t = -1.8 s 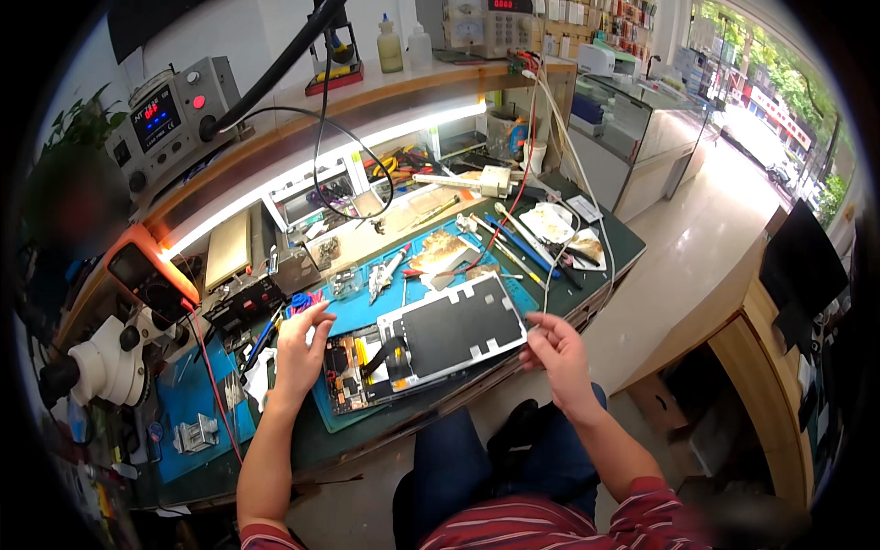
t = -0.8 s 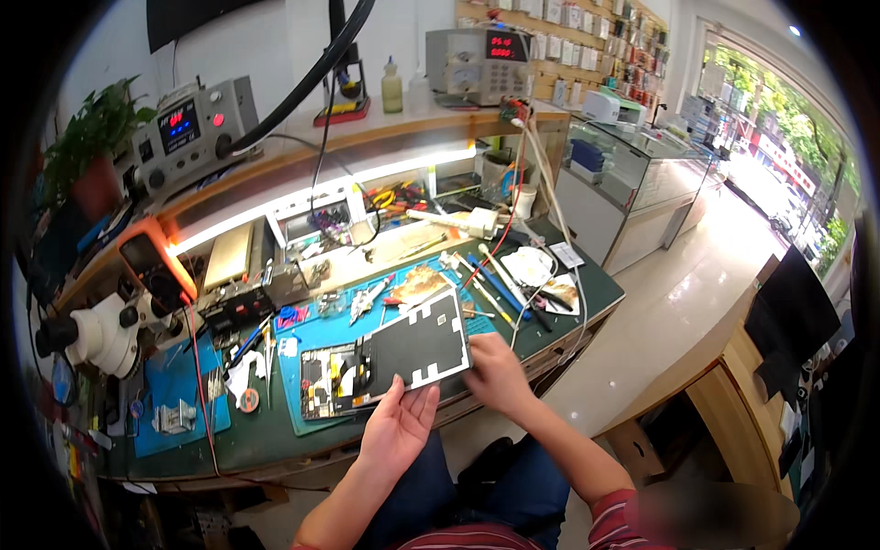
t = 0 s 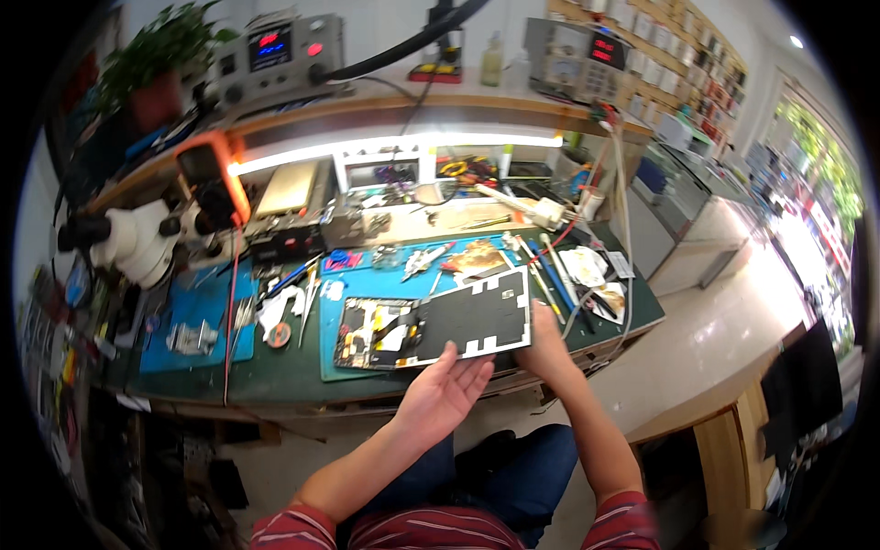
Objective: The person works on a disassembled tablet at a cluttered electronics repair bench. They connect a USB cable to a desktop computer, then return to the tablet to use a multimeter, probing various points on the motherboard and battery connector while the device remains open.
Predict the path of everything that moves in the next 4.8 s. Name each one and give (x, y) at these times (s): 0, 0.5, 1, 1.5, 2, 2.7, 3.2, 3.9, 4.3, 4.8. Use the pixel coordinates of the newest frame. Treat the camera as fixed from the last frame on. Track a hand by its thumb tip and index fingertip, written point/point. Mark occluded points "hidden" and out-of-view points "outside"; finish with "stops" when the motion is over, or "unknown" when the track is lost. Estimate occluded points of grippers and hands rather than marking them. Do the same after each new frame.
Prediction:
black tablet with loose screen: (435, 327) (404, 322) (408, 330) (409, 339) (375, 343) (570, 458) (627, 492) (694, 512) (735, 510) (770, 484)
left hand: (438, 345)/(464, 342) (404, 334)/(440, 316) (457, 407)/(497, 412) (456, 392)/(480, 388) (394, 370)/(430, 380) (564, 442)/(570, 449) (655, 477)/(631, 490) (721, 490)/(700, 498) (748, 479)/(738, 498) (771, 462)/(762, 481)
right hand: (510, 336)/(499, 318) (430, 243)/(419, 232) (372, 293)/(373, 283) (396, 304)/(399, 291) (368, 300)/(392, 300) (630, 471)/(616, 464) unknown

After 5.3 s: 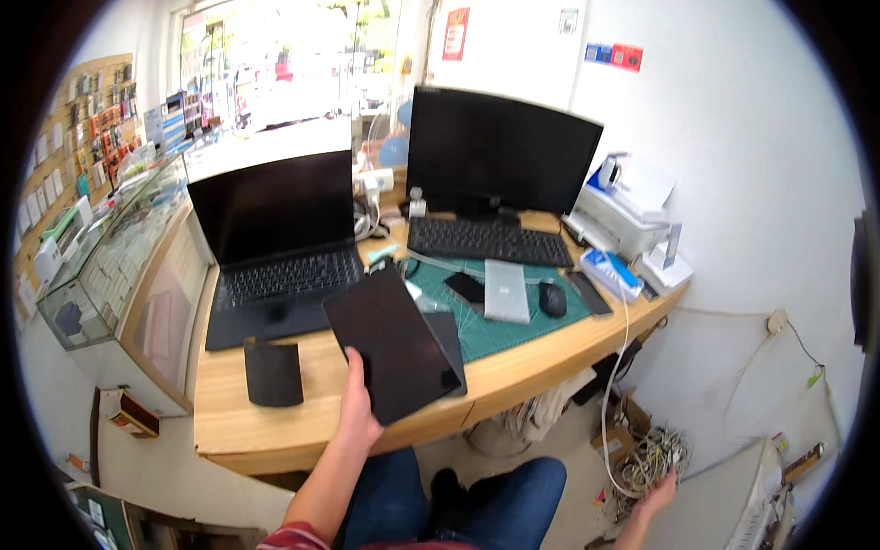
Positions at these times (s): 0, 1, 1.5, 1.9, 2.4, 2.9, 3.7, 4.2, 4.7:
long white USB cable: (624, 344) (602, 355) (605, 351) (602, 350) (598, 349) (598, 348) (594, 346) (597, 350) (609, 349)
left hand: (352, 346)/(390, 343) (342, 347)/(381, 337) (344, 348)/(384, 337) (351, 346)/(388, 340) (358, 344)/(392, 343) (384, 351)/(390, 341) (395, 355)/(394, 342) (390, 354)/(394, 344) (368, 349)/(396, 347)
right hand: (669, 480)/(668, 473) (431, 407)/(424, 397) (431, 409)/(423, 402) (432, 408)/(424, 404) (433, 402)/(426, 399) (437, 401)/(430, 397) (438, 398)/(431, 395) (440, 400)/(432, 403) (545, 290)/(560, 273)

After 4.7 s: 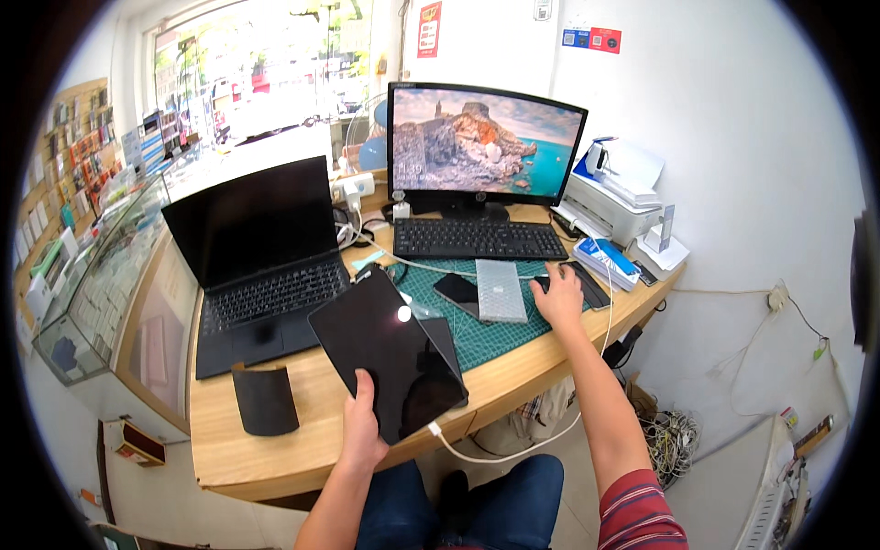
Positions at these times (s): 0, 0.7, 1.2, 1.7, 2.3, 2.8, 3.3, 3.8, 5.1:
left hand: (356, 367)/(385, 361) (347, 372)/(382, 367) stops
right hand: (536, 285)/(550, 267) (528, 295)/(535, 279) (530, 292)/(536, 279) (529, 292)/(535, 278) (528, 292)/(535, 279) (530, 291)/(538, 280) (530, 291)/(538, 279) (526, 292)/(536, 274) (534, 284)/(544, 267)

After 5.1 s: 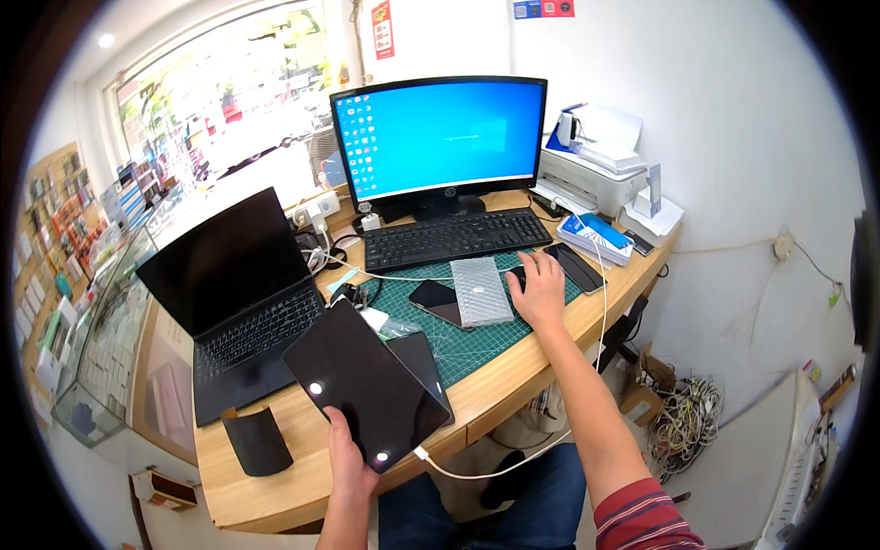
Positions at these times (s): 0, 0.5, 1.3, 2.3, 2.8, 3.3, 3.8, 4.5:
long white USB cable: (604, 334) (601, 318) (600, 311) stops
right hand: (516, 275)/(524, 256) (428, 445)/(430, 441) (425, 443)/(425, 449) (422, 448)/(419, 454) (422, 447)/(419, 453) (421, 448)/(419, 453) (421, 447)/(419, 452) (421, 445)/(421, 444)

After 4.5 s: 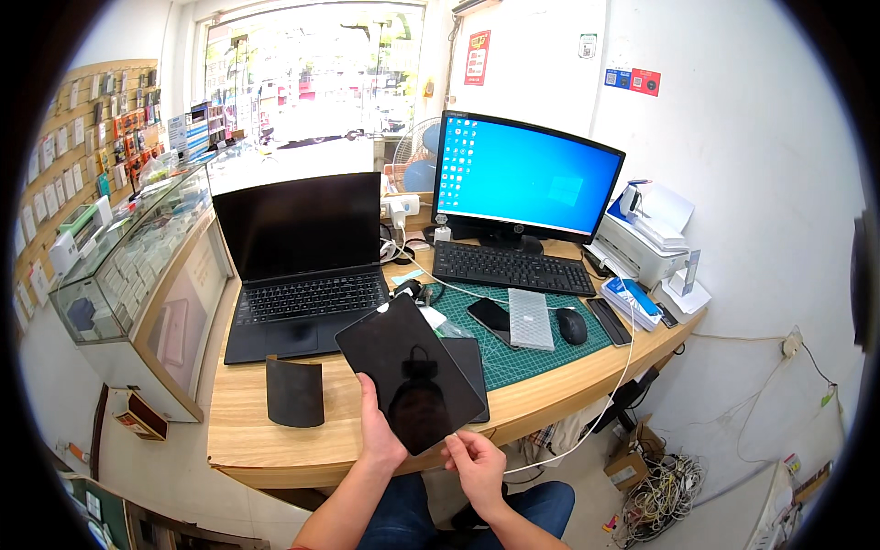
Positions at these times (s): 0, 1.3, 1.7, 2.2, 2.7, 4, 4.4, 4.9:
left hand: (359, 371)/(409, 363) (383, 374)/(409, 368) (410, 382)/(414, 373) (408, 381)/(416, 376) (406, 381)/(415, 376) (399, 380)/(408, 374) stops

